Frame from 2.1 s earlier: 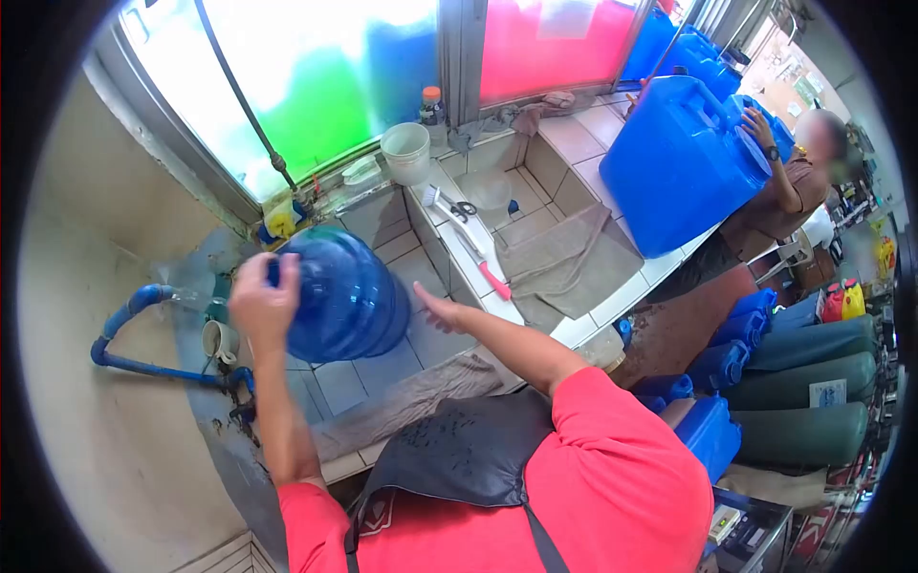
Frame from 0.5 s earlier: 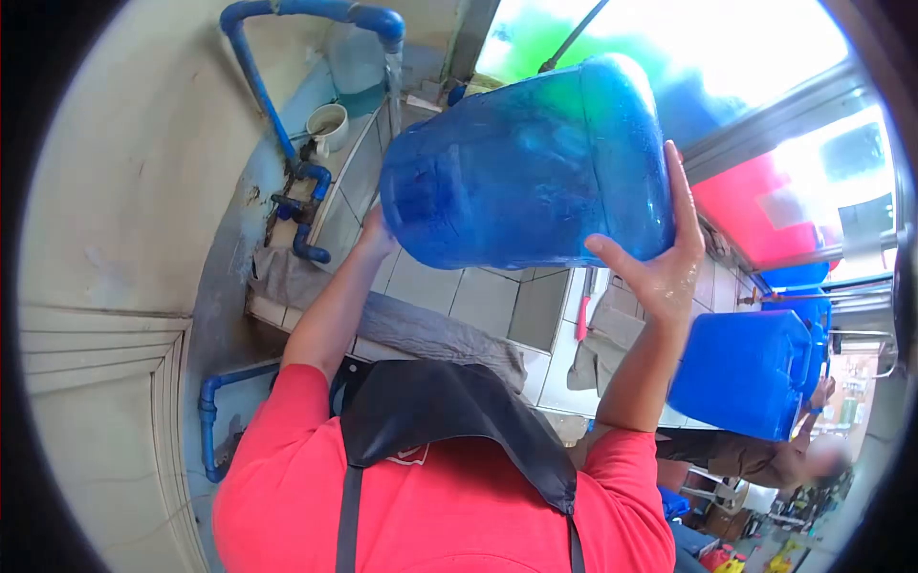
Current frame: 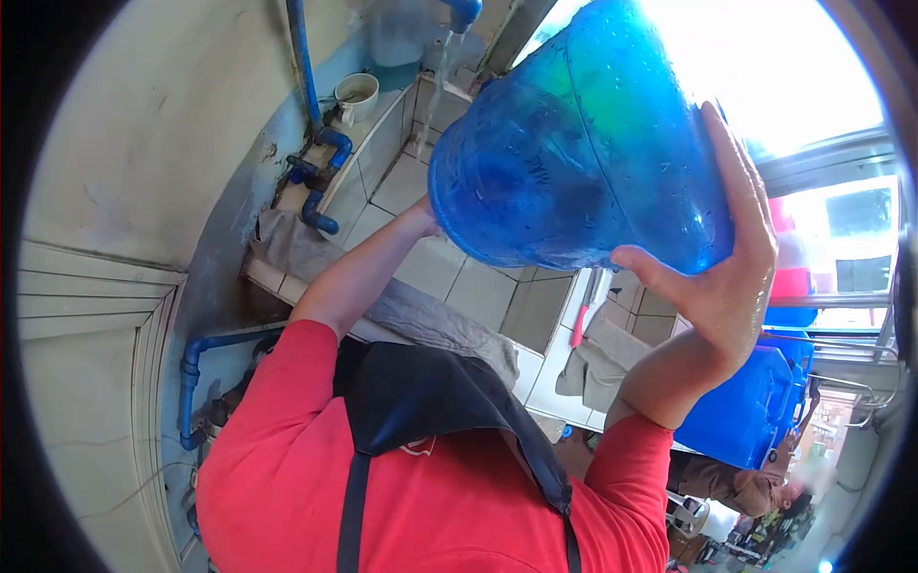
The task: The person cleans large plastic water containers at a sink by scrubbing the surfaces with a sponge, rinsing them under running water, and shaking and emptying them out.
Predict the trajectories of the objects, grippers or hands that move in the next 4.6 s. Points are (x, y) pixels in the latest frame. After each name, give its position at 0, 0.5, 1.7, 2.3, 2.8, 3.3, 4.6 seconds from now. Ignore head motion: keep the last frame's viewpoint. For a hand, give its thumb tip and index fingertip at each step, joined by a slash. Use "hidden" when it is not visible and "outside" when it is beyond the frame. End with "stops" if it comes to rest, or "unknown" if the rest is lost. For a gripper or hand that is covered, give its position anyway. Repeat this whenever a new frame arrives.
round translucent blue water jug: (585, 155) (578, 147) (455, 163) (453, 162) (452, 163) (451, 161) (525, 208)
left hand: (484, 183)/(500, 174) (486, 154)/(511, 143) (453, 93)/(430, 80) (452, 93)/(427, 77) (452, 91)/(426, 76) (448, 90)/(425, 77) (539, 198)/(538, 169)
right hand: (620, 253)/(713, 111) (629, 216)/(710, 103) (739, 463)/(716, 449) (740, 468)/(719, 446) (738, 466)/(711, 433) (735, 473)/(704, 424) (540, 267)/(495, 281)

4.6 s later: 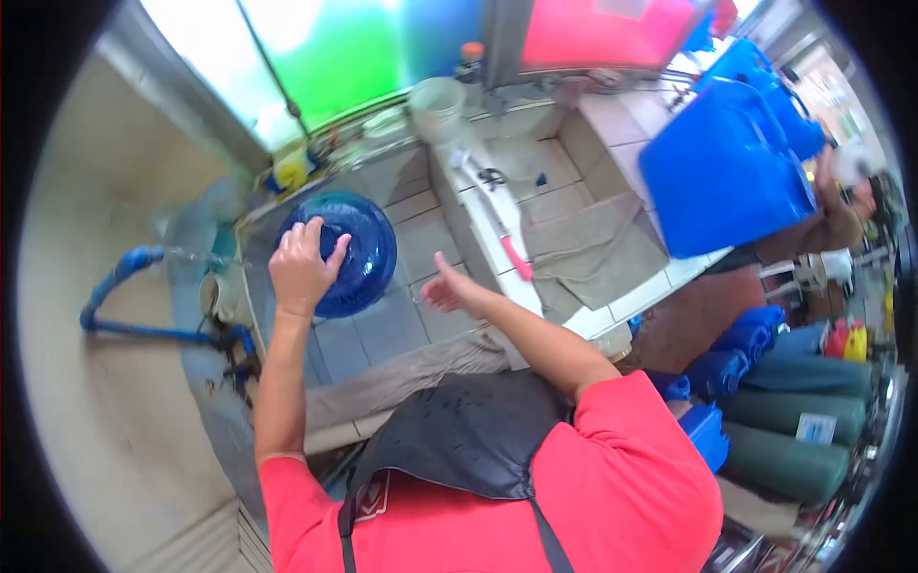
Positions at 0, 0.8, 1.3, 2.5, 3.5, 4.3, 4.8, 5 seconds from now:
round translucent blue water jug: (344, 255) (323, 268) (341, 249) (294, 254) (325, 288) (298, 270) stops
left hand: (345, 236)/(319, 222) (176, 368)/(185, 353) (221, 334)/(229, 324) (338, 250)/(357, 214) (252, 208)/(242, 226) (247, 235)/(212, 245) (242, 234)/(226, 236) (244, 236)/(226, 238)
right hand: (436, 254)/(422, 297) (451, 230)/(439, 198) (426, 216)/(435, 163) (241, 393)/(108, 270) (435, 295)/(449, 283) (438, 308)/(446, 299) stops

